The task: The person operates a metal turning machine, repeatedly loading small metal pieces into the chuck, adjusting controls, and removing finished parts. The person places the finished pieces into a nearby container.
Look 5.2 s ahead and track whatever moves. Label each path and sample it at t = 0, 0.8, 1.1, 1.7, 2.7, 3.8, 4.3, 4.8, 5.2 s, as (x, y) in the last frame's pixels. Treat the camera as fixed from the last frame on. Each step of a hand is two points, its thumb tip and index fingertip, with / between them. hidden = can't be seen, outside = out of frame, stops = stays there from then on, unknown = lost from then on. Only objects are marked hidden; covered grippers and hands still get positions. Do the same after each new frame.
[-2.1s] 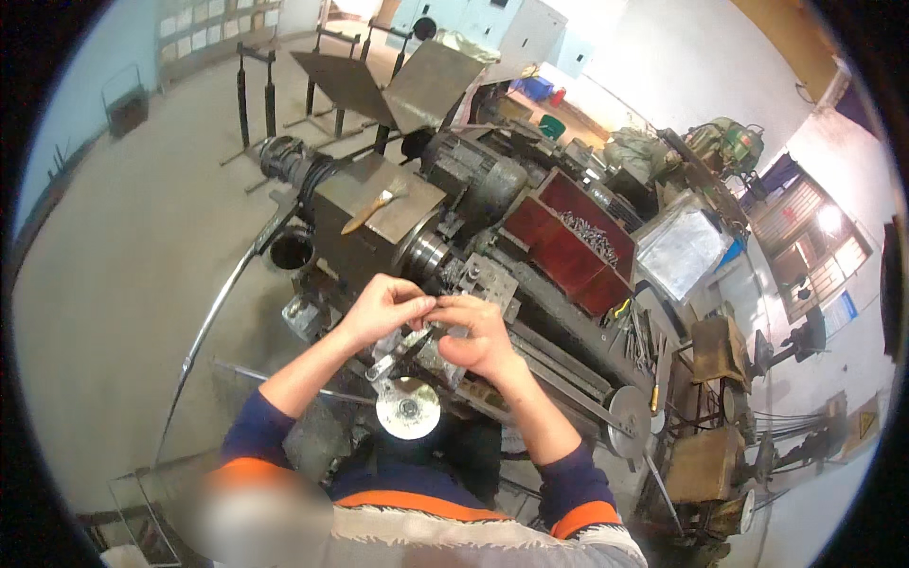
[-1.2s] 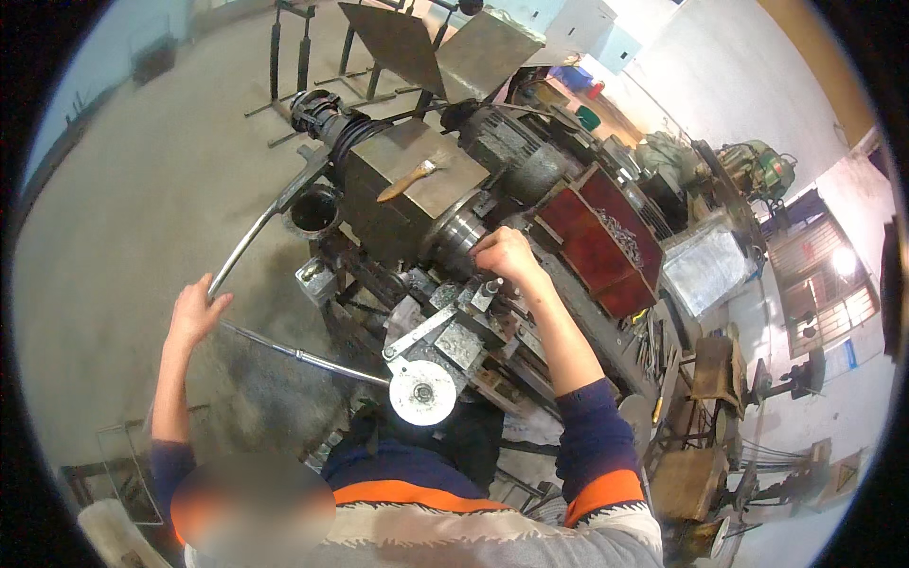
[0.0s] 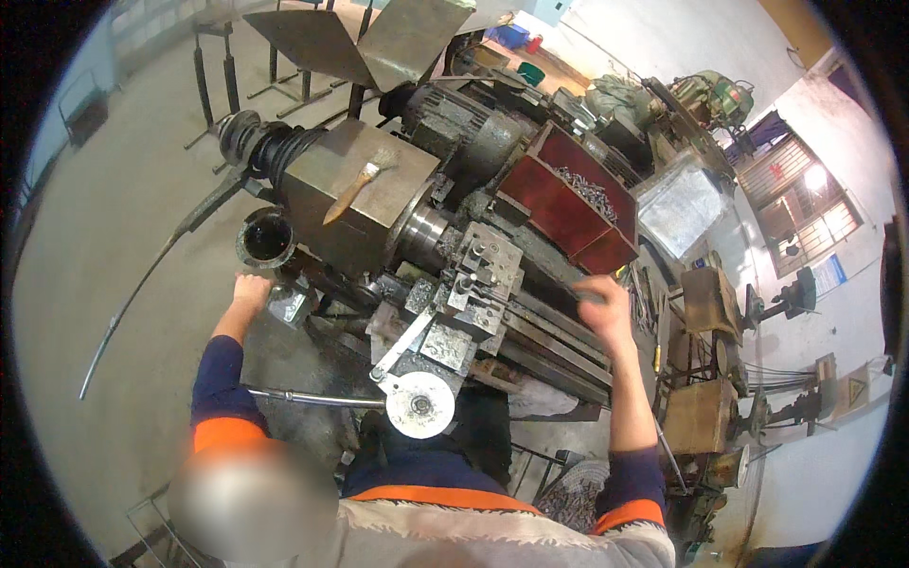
long curved metal clamping lever: (168, 244) (168, 244) (168, 244) (168, 244) (168, 244) (168, 244) (168, 244) (168, 244) (153, 281)
chrome cross-slide lever with white disc: (315, 399) (301, 398) (299, 398) (298, 391) (331, 336) (334, 337) (323, 333) stops
steel feed lever with gray disc: (669, 454) (652, 432) (637, 448) (635, 450) (641, 448) (657, 428) (663, 435) stops
left hand: (266, 301)/(267, 293) (213, 352)/(213, 354) (203, 356)/(204, 353) (203, 339)/(202, 335) (272, 266)/(274, 270) (268, 267)/(272, 271) (277, 298)/(271, 299) (275, 310)/(270, 307) (176, 267)/(172, 254)
right hand: (583, 307)/(576, 284) (648, 440)/(654, 436) (626, 473)/(631, 469) (622, 480)/(629, 481) (634, 469)/(639, 473) (654, 445)/(668, 440) (606, 459)/(613, 452) (629, 406)/(632, 392) (504, 281)/(494, 252)

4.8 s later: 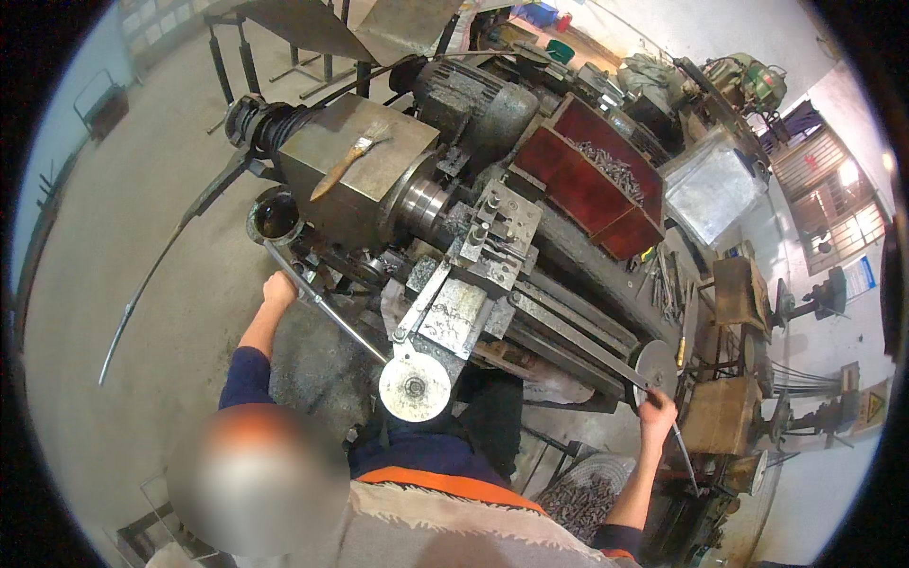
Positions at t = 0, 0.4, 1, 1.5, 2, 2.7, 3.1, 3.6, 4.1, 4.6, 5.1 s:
long curved metal clamping lever: (173, 239) (166, 256) (206, 285) (239, 253) stops
small cylindrical metal piece: hidden hidden (444, 223) (518, 355) (515, 342) hidden hidden hidden hidden hidden hidden
small cylindrical metal piece: hidden hidden hidden hidden hidden hidden hidden hidden hidden (597, 405) (537, 353)
left hand: (292, 284)/(287, 281) (190, 242)/(187, 231) (210, 325)/(193, 323) (504, 366)/(516, 344) (508, 350)/(514, 337) (389, 300)/(393, 292) (365, 287)/(357, 272) (340, 270)/(332, 260) (339, 273)/(334, 260) (493, 348)/(500, 327) (537, 370)/(521, 362)
right hand: (646, 403)/(651, 389) (512, 260)/(503, 229) (460, 239)/(452, 220) (529, 405)/(507, 365) (528, 394)/(506, 354) (580, 276)/(581, 240) (598, 458)/(605, 445) (593, 489)/(600, 481) (595, 483)/(598, 483) (595, 438)/(597, 415) (542, 409)/(538, 372)

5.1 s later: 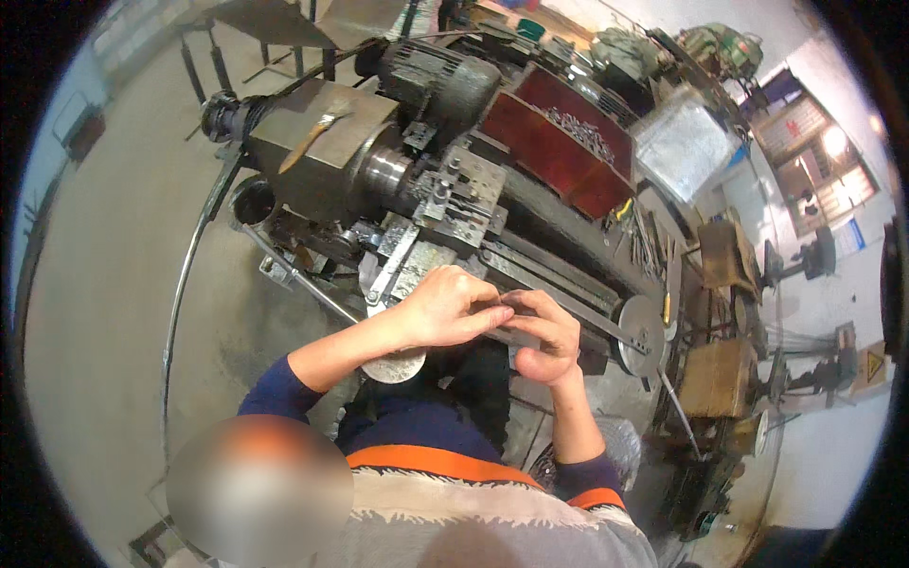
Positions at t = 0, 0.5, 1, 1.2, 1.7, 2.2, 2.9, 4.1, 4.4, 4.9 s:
long curved metal clamping lever: (192, 248) (192, 248) (187, 272) (189, 269) (154, 228) (162, 227) stops
chrome cross-slide lever with white disc: (310, 288) (310, 288) (310, 288) (310, 288) (310, 288) (310, 288) (310, 288) (310, 289) (298, 284) (280, 345)
steel feed lever with gray disc: (675, 398) (675, 398) (675, 398) (675, 398) (675, 398) (675, 398) (670, 397) (643, 406) (643, 403) (653, 399)
steel lathe tool carriage: (457, 210) (457, 210) (457, 210) (457, 210) (457, 210) (457, 210) (456, 218) (451, 213) (441, 211) (442, 233)
small cylindrical metal piece: (503, 300) (417, 195) (411, 188) (413, 186) (415, 191) hidden hidden hidden hidden hidden
left hand: (504, 316)/(489, 311) (321, 232)/(319, 205) (187, 325)/(178, 326) (185, 318)/(175, 318) (128, 267)/(125, 264) (277, 270)/(269, 262) (234, 273)/(230, 256) (268, 223)/(266, 227) (255, 227)/(253, 231) (205, 325)/(203, 322)
right hand: (513, 355)/(506, 319) (443, 224)/(428, 207) (425, 201)/(417, 189) (423, 200)/(422, 192) (427, 203)/(420, 188) (547, 267)/(539, 236) (662, 398)/(672, 387) (634, 443)/(641, 446) (638, 420)/(647, 422) (651, 420)/(655, 425)

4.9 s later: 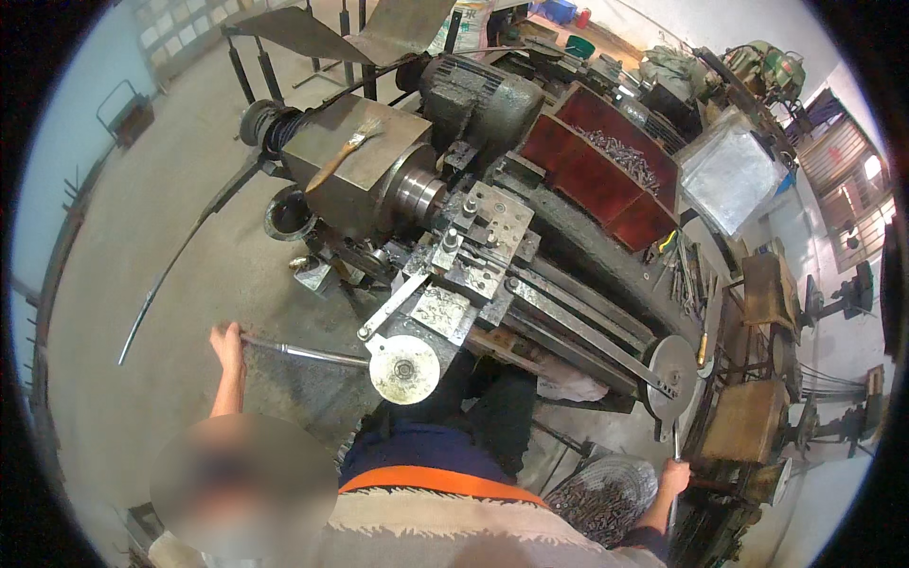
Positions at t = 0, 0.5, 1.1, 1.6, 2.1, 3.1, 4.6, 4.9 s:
long curved metal clamping lever: (195, 230) (195, 230) (195, 230) (195, 230) (195, 230) (193, 234) (199, 273) (199, 273)
steel feed lever with gray disc: (676, 444) (664, 449) (683, 440) (694, 439) (691, 448) stops
left hand: (235, 323)/(233, 319) (238, 321)/(234, 314) (233, 326)/(232, 327) (258, 293)/(254, 286) (323, 268)/(318, 268) (174, 260)/(167, 263) (399, 243)/(431, 264) (415, 254)/(429, 279)
right hand: (672, 465)/(675, 470) (651, 476)/(655, 481) (681, 459)/(687, 461) (667, 455)/(692, 447) (644, 462)/(650, 457) (444, 210)/(448, 202) (430, 306)/(415, 271) (426, 309)/(413, 284)

